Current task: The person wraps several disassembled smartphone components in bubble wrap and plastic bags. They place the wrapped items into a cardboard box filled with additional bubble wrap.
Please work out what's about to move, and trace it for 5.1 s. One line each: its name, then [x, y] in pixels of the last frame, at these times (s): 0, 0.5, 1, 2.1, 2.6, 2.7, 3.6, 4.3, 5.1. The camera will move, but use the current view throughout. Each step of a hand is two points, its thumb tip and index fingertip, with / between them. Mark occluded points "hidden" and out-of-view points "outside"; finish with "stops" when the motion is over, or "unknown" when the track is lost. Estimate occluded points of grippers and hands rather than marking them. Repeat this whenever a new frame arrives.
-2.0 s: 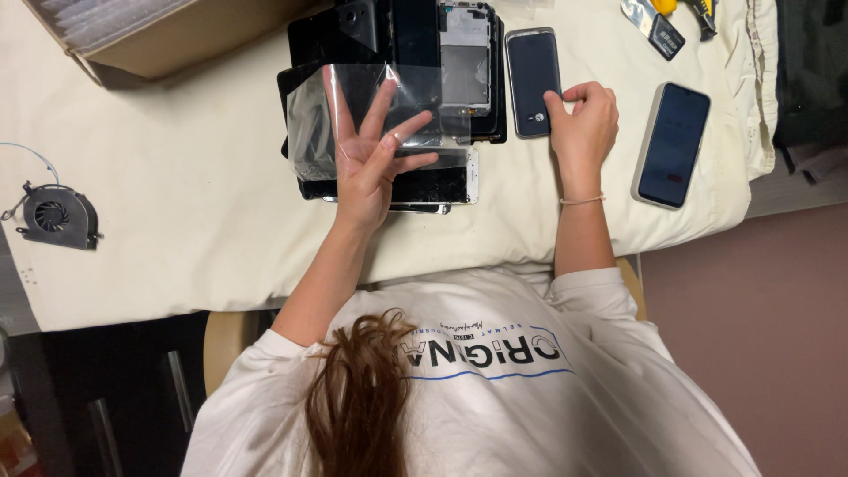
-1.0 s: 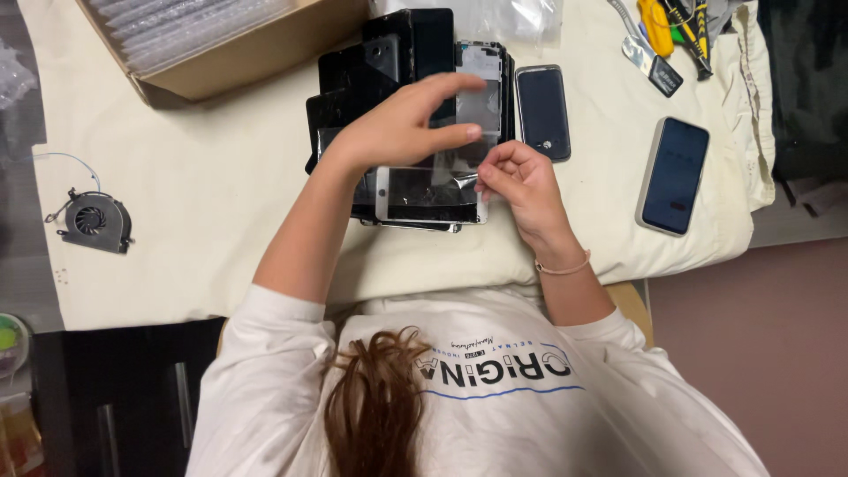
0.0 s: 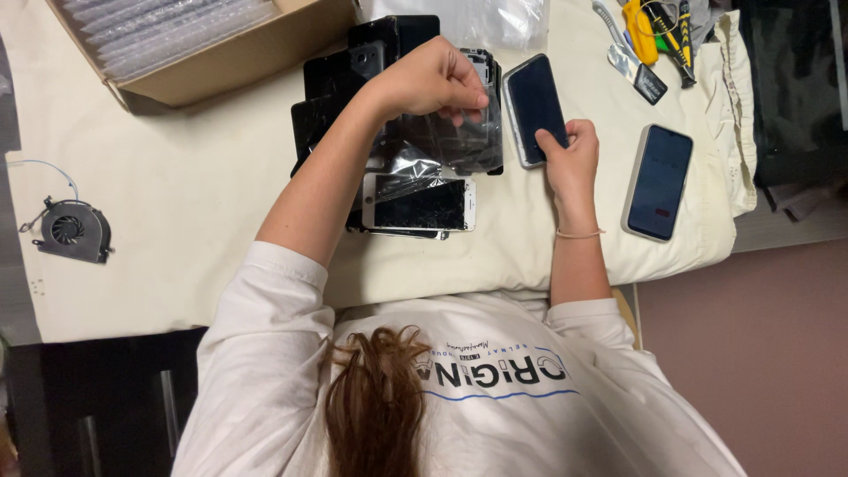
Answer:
dark blue smartphone with silver rim: [535, 110] [588, 110] [577, 120] [583, 125] [577, 130] [570, 133] [514, 142] [483, 142] [553, 104]
clear plastic bag: [431, 139] [428, 141] [431, 148] [433, 162] [429, 166] [429, 166] [419, 149] [424, 138] [498, 94]
left hand: [489, 102]/[483, 112] [489, 110]/[485, 114] [492, 127]/[499, 117] [483, 128]/[508, 111] [489, 125]/[505, 109] [492, 124]/[507, 112] [511, 118]/[519, 118] [524, 104]/[526, 114] [400, 124]/[433, 114]
right hand: [541, 130]/[562, 134] [614, 115]/[640, 94] [606, 121]/[630, 107] [610, 128]/[639, 114] [606, 133]/[635, 123] [596, 135]/[624, 124] [552, 137]/[567, 122] [538, 135]/[551, 133] [612, 109]/[626, 108]

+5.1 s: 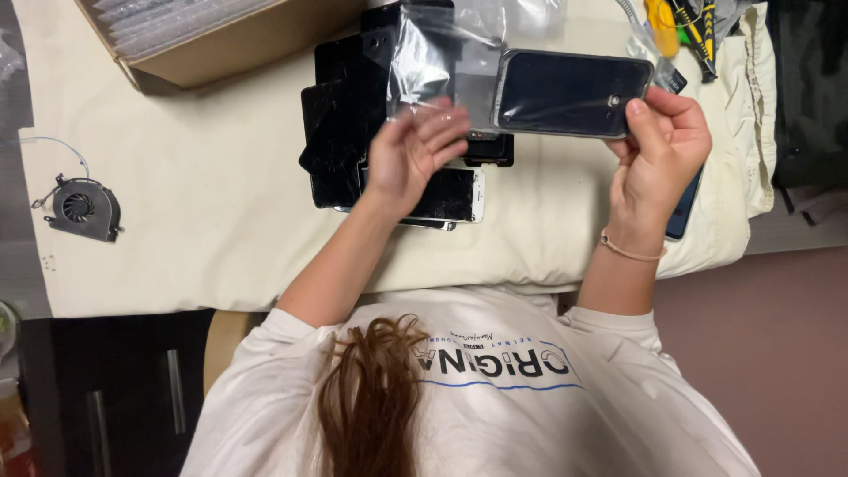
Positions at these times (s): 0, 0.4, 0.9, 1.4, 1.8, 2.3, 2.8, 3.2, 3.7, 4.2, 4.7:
dark blue smartphone with silver rim: [574, 94] [556, 97] [581, 78] [527, 82] [495, 95] [497, 94] [513, 132] [514, 110] [488, 112] [492, 125] [502, 122]
clear plastic bag: [517, 82] [505, 87] [544, 85] [533, 76] [534, 79] [540, 78] [568, 121] [517, 103] [493, 105] [498, 113] [502, 120]
left hand: [415, 110]/[449, 101] [413, 74]/[457, 58] [450, 103]/[466, 84] [444, 100]/[462, 76] [446, 104]/[467, 90] [448, 108]/[457, 77] [482, 130]/[506, 110] [462, 102]/[467, 64] [485, 69]/[491, 59] [491, 66]/[466, 5] [478, 50]/[470, 28]
right hand: [635, 101]/[650, 100] [631, 96]/[638, 105] [685, 58]/[692, 68] [687, 30]/[698, 42] [707, 20]/[725, 25] [738, 5]/[732, 0] [567, 118]/[562, 59] [567, 54]/[577, 48] [576, 46]/[569, 54] [576, 47]/[608, 3] [517, 107]/[539, 87]

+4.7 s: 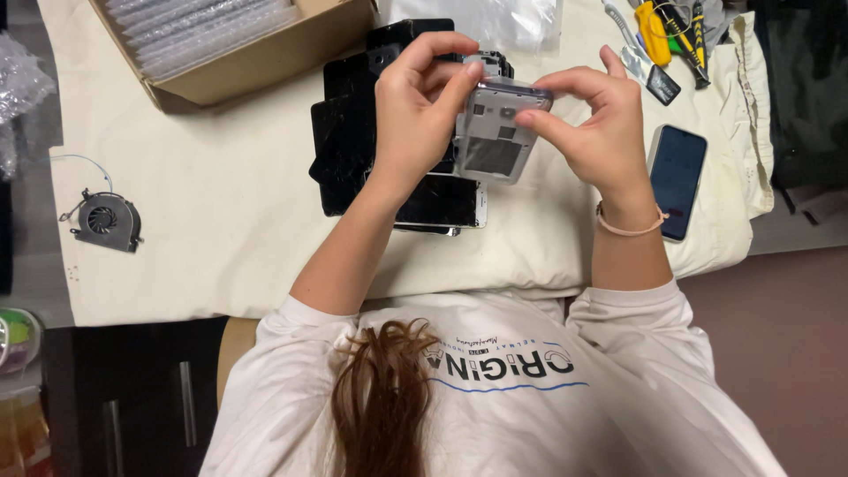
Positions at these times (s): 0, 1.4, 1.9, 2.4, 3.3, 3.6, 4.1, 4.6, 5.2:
dark blue smartphone with silver rim: [501, 130] hidden outside outside hidden hidden hidden hidden hidden
clear plastic bag: [501, 127] hidden outside outside hidden hidden hidden hidden hidden
clear plastic bag: hidden hidden hidden hidden hidden outside outside outside [604, 34]

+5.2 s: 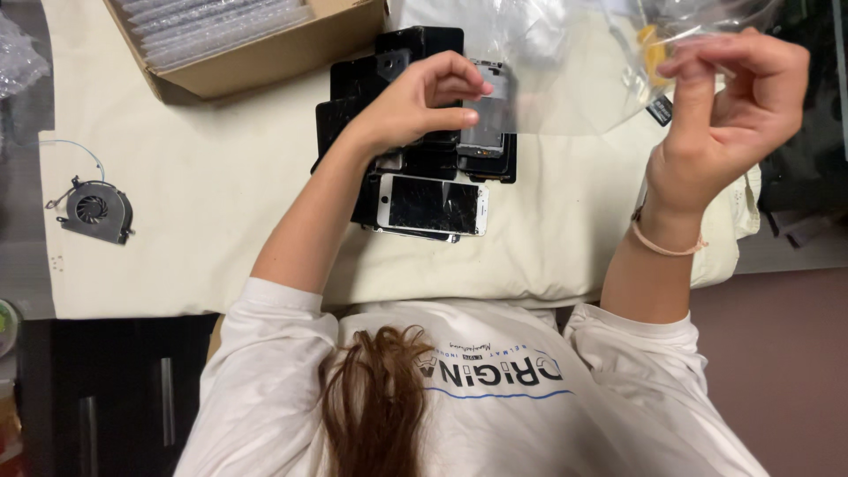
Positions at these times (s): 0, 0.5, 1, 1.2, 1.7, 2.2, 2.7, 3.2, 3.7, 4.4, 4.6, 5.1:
clear plastic bag: [603, 73] [614, 142] [549, 127] [495, 128] [465, 130] [435, 140] [378, 155] [376, 157] [312, 194] [341, 169] [351, 158] [381, 143]
phone screen assembly with exposed frame: [484, 111] [484, 111] [484, 111] [484, 111] [484, 111] [484, 111] [484, 111] [484, 111] [484, 111] [486, 110] [488, 112] [502, 129]
left hand: [478, 114]/[479, 85] [497, 107]/[511, 110] [456, 99]/[472, 93] [421, 98]/[434, 87] [362, 103]/[375, 98] [332, 123]/[344, 107] [285, 141]/[295, 125] [267, 141]/[282, 126] [381, 223]/[358, 123] [362, 188]/[399, 107] [371, 182]/[408, 98] [390, 163]/[443, 88]
right hand: [700, 47]/[707, 60] [690, 141]/[700, 145] [660, 165]/[655, 150] [598, 148]/[598, 148] [585, 132]/[582, 138] [550, 133]/[551, 133] [492, 145]/[456, 130] [464, 168]/[428, 122] [421, 246]/[373, 162] [476, 155]/[478, 121] [474, 168]/[481, 133] [521, 158]/[512, 145]

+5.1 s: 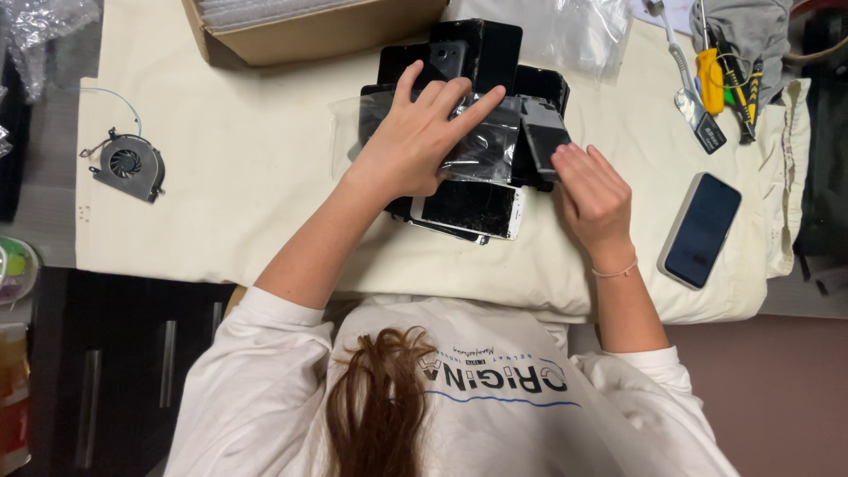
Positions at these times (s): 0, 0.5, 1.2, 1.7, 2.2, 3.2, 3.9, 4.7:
clear plastic bag: [427, 138] [467, 134] [472, 132] [475, 130] [482, 154] [498, 131] [512, 136] [528, 138]
phone screen assembly with exposed frame: [545, 138] [633, 147] [623, 155] [609, 166] [589, 165] [606, 150] [569, 164] [562, 160]
left hand: [428, 160]/[499, 90] [466, 157]/[548, 95] [473, 160]/[562, 93] [477, 159]/[565, 90] [568, 188]/[589, 109] [524, 135]/[566, 140] [485, 96]/[583, 113] [469, 95]/[550, 117]
right hand: [564, 171]/[556, 156] [681, 174]/[673, 161] [673, 179]/[661, 174] [664, 183]/[649, 179] [641, 176]/[624, 168] [666, 160]/[651, 155] [635, 173]/[616, 161] [621, 172]/[620, 160]

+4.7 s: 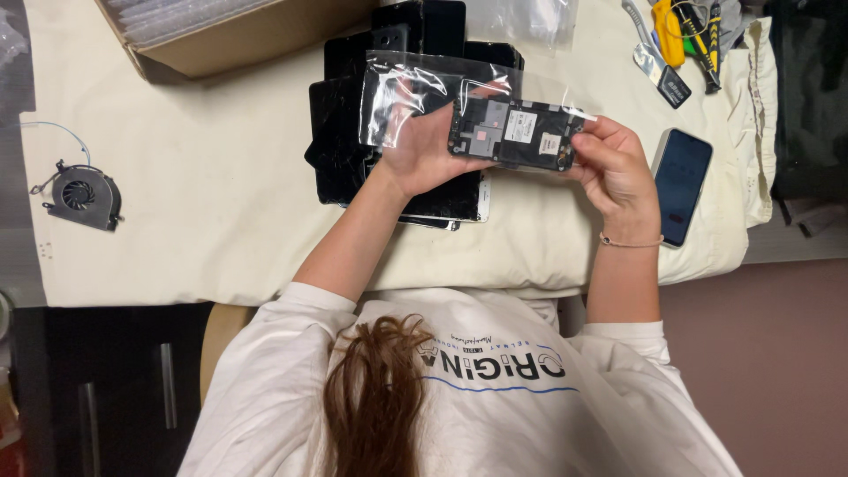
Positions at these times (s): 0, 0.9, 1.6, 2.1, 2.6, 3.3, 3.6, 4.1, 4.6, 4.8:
clear plastic bag: [477, 113] [481, 121] [491, 122] [491, 117] [489, 116] [490, 122] [495, 125] [520, 116] [529, 125] [532, 125]
phone screen assembly with exposed frame: [517, 131] [502, 136] [503, 135] [499, 131] [495, 127] [503, 135] [493, 136] [516, 130] [513, 135] [514, 137]
left hand: [408, 76]/[497, 88] [411, 66]/[522, 88] [407, 75]/[510, 101] [397, 70]/[510, 92] [393, 72]/[505, 89] [403, 71]/[522, 97] [410, 73]/[527, 102] [380, 69]/[484, 95] [382, 72]/[485, 108] [383, 73]/[486, 108]
right hand: [576, 136]/[574, 123] [569, 149]/[567, 128] [605, 130]/[577, 114] [609, 127]/[596, 124] [600, 118]/[608, 120] [573, 140]/[605, 127] [565, 140]/[578, 116] [580, 142]/[582, 129] stops

